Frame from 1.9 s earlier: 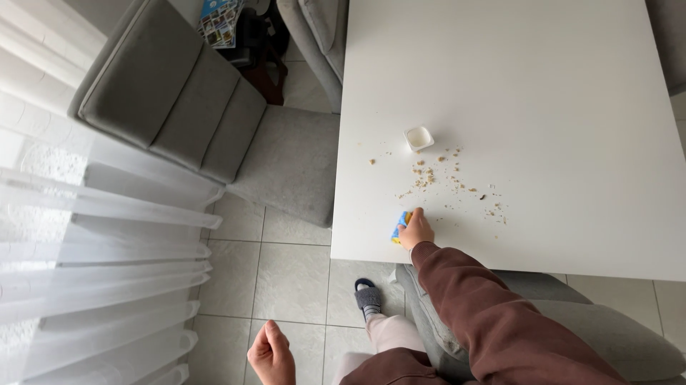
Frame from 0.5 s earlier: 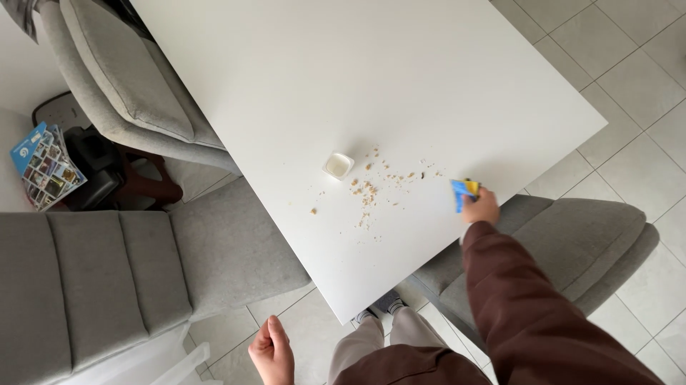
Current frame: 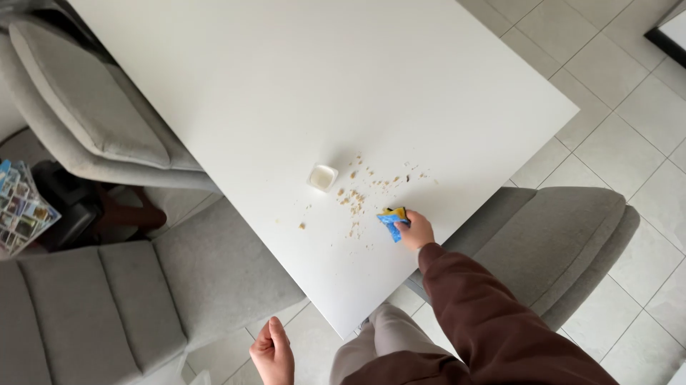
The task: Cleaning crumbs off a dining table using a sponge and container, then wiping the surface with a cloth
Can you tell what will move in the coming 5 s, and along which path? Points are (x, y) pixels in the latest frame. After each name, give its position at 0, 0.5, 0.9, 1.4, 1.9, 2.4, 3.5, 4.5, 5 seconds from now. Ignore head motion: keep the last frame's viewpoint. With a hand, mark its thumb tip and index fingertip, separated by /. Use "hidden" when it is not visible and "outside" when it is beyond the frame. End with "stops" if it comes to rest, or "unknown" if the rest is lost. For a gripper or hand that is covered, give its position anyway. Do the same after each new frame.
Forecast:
blue and yellow sponge: (393, 221) (440, 179) (400, 201) (402, 189) (469, 151) (372, 196) (427, 142) (387, 130) (348, 197)
small white plastic cup: (323, 178) (323, 178) (323, 178) (323, 178) (323, 178) (323, 178) (323, 178) (319, 177) (288, 203)
pile of food crumbs: (360, 197) (360, 197) (364, 193) (361, 194) (362, 190) (359, 202) (356, 201) (356, 201) (353, 214)
left hand: (273, 321)/(276, 350) (267, 319)/(274, 347) (288, 291)/(289, 319) (286, 296)/(295, 324) (279, 299)/(285, 327) (286, 293)/(291, 322) (297, 279)/(300, 301) (334, 187)/(302, 170) (307, 209)/(276, 199)
right hand: (397, 221)/(398, 220) (441, 182)/(447, 180) (403, 201)/(403, 194) (407, 192)/(410, 191) (470, 152)/(473, 161) (376, 197)/(377, 193) (427, 142)/(436, 145) (389, 135)/(394, 130) (354, 200)/(354, 194)

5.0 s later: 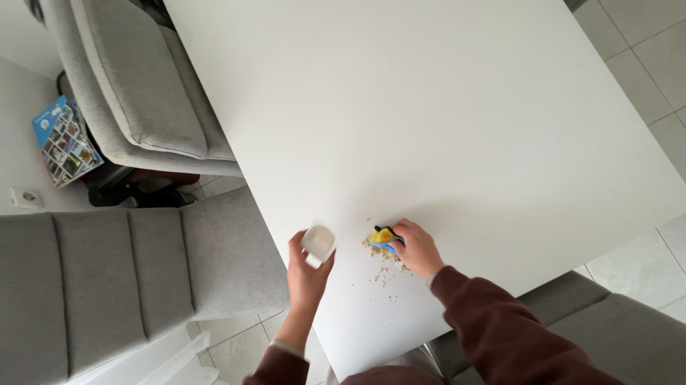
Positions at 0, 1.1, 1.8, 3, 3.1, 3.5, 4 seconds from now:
blue and yellow sponge: (384, 238) (405, 156) (340, 216) (293, 204) (300, 221) (345, 98) (264, 76)
small white plastic cup: (318, 243) (275, 317) (265, 318) (254, 311) (252, 307) (246, 316) (254, 338)
left hand: (337, 255)/(306, 234) (293, 327)/(261, 313) (282, 328)/(250, 315) (268, 314)/(239, 308) (267, 311)/(235, 304) (261, 317)/(231, 313) (266, 331)/(234, 333)
right hand: (389, 244)/(391, 237) (405, 156)/(413, 164) (340, 218)/(338, 211) (304, 202)/(299, 200) (310, 219)/(304, 218) (346, 99)/(355, 108) (269, 79)/(270, 73)

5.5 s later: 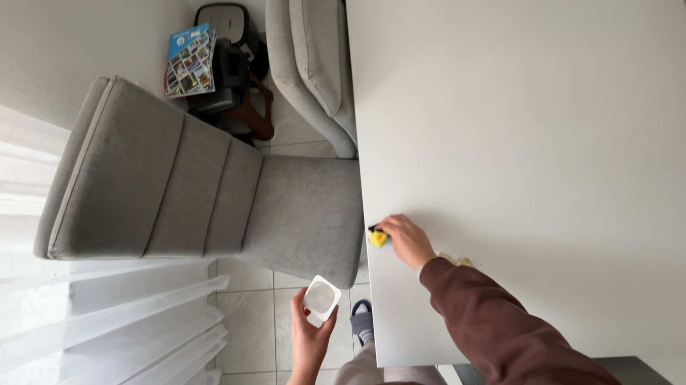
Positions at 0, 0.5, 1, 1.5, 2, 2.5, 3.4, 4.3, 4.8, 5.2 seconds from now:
blue and yellow sponge: (378, 236) (387, 224) (386, 229) (416, 212) (412, 251) (444, 206) (431, 189) (485, 235) (445, 297) (507, 252)
small white plastic cup: (320, 298) (316, 305) (322, 309) (323, 312) (334, 312) (356, 314) (341, 324) (364, 325) (373, 323) (366, 330)
pile of food crumbs: (459, 261) (459, 261) (459, 261) (459, 261) (459, 261) (459, 261) (459, 261) (459, 261) (445, 315) (451, 320)
left hand: (335, 309)/(310, 291) (332, 317)/(304, 299) (337, 321)/(310, 302) (340, 322)/(313, 304) (350, 326)/(323, 306) (368, 328)/(348, 303) (353, 338)/(331, 315) (376, 341)/(356, 314) (383, 343)/(363, 311) (376, 347)/(359, 318)
right hand: (393, 234)/(379, 230) (406, 223)/(388, 218) (405, 229)/(388, 222) (419, 217)/(417, 202) (426, 252)/(415, 241) (447, 213)/(446, 200) (436, 197)/(437, 188) (489, 240)/(494, 228) (450, 303)/(450, 293) (512, 258)/(514, 252)

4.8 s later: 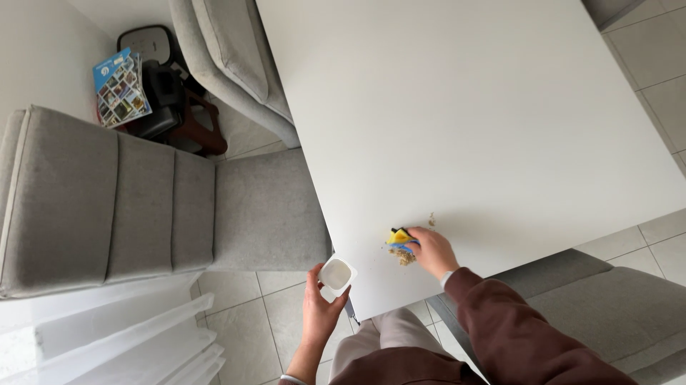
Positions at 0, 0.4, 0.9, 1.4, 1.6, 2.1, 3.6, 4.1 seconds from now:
blue and yellow sponge: (402, 240) (448, 188) (420, 239) (420, 238) (399, 249) (408, 258) (350, 248) (347, 267)
small white plastic cup: (337, 275) (332, 283) (336, 274) (332, 284) (332, 286) (319, 301) (317, 345) (340, 351)
pile of food crumbs: (404, 255) (406, 253) (407, 259) (404, 258) (391, 264) (389, 264) (376, 280) (376, 280)
left hand: (349, 290)/(325, 267) (344, 296)/(323, 275) (348, 289)/(326, 266) (345, 297)/(323, 275) (346, 300)/(324, 277) (331, 314)/(309, 293) (331, 354)/(307, 339) (356, 366)/(326, 344)
right hand: (407, 244)/(406, 236) (454, 192)/(455, 186) (422, 245)/(423, 238) (424, 245)/(428, 245) (403, 252)/(407, 252) (407, 262)/(418, 259) (361, 246)/(350, 244) (362, 257)/(341, 262)

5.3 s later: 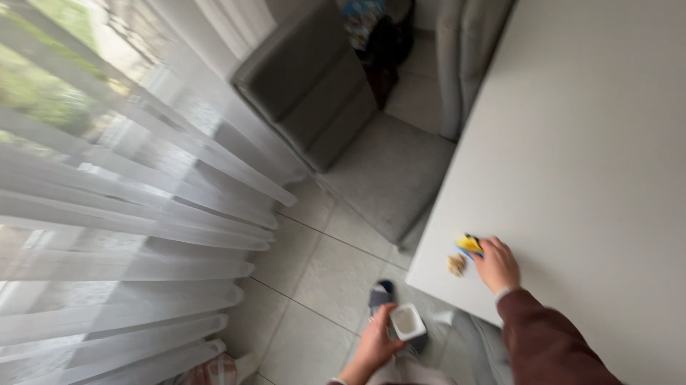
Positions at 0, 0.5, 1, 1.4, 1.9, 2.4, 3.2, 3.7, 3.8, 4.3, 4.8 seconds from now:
blue and yellow sponge: (469, 246) (480, 250) (472, 261) (467, 285) (459, 303) (461, 256) (450, 311) (461, 257) (454, 254) (445, 291) (458, 272)
small white plastic cup: (406, 321) (435, 321) (437, 309) (437, 309) (437, 310) (437, 311) (434, 311) stops
pile of food crumbs: (457, 264) (457, 264) (456, 268) (449, 274) (445, 278) (444, 282) (438, 289) (439, 288) (439, 288) (433, 296) (430, 299)
left hand: (405, 343)/(396, 310) (438, 336)/(429, 311) (442, 324)/(429, 297) (443, 323)/(428, 297) (442, 326)/(427, 297) (441, 327)/(427, 299) (438, 328)/(426, 300) (438, 325)/(424, 298) stops
right hand: (472, 254)/(478, 247) (481, 259)/(491, 254) (471, 272)/(481, 265) (461, 287)/(480, 282) (449, 303)/(471, 299) (461, 266)/(468, 254) (443, 312)/(461, 305) (461, 263)/(472, 251) (455, 263)/(463, 251) (445, 297)/(456, 287) (452, 277)/(467, 267)

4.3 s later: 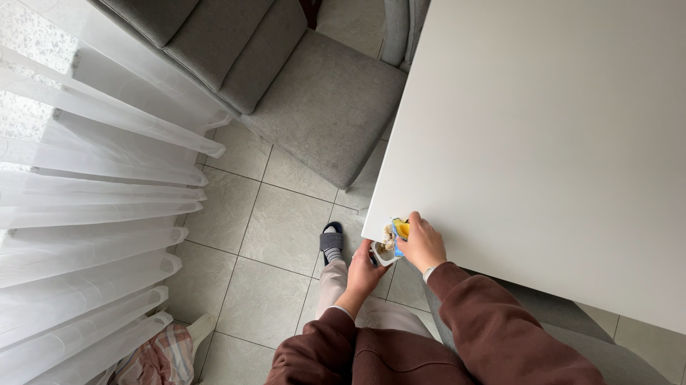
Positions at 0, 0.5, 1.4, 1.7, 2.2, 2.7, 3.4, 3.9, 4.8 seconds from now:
blue and yellow sponge: (400, 233) (412, 213) (385, 240) (397, 231) (420, 221) (393, 245) (391, 260) (404, 263) (374, 274)
small white plastic cup: (386, 251) (386, 252) (382, 252) (382, 252) (382, 251) (379, 253) (379, 261) (379, 268) (314, 291)
pile of food crumbs: (387, 238) (385, 243) (380, 253) (380, 252) (380, 251) (378, 254) (378, 261) (377, 267) (315, 286)
left hand: (390, 265)/(376, 241) (391, 265)/(376, 240) (387, 264)/(373, 242) (387, 264)/(374, 241) (388, 266)/(373, 239) (385, 268)/(373, 241) (384, 277)/(375, 251) (380, 285)/(373, 256) (320, 307)/(304, 283)
right hand: (400, 239)/(410, 228) (407, 219)/(420, 206) (396, 247)/(392, 236) (402, 242)/(401, 230) (417, 225)/(425, 217) (395, 253)/(396, 242) (397, 270)/(396, 260) (400, 273)/(406, 262) (373, 277)/(366, 260)

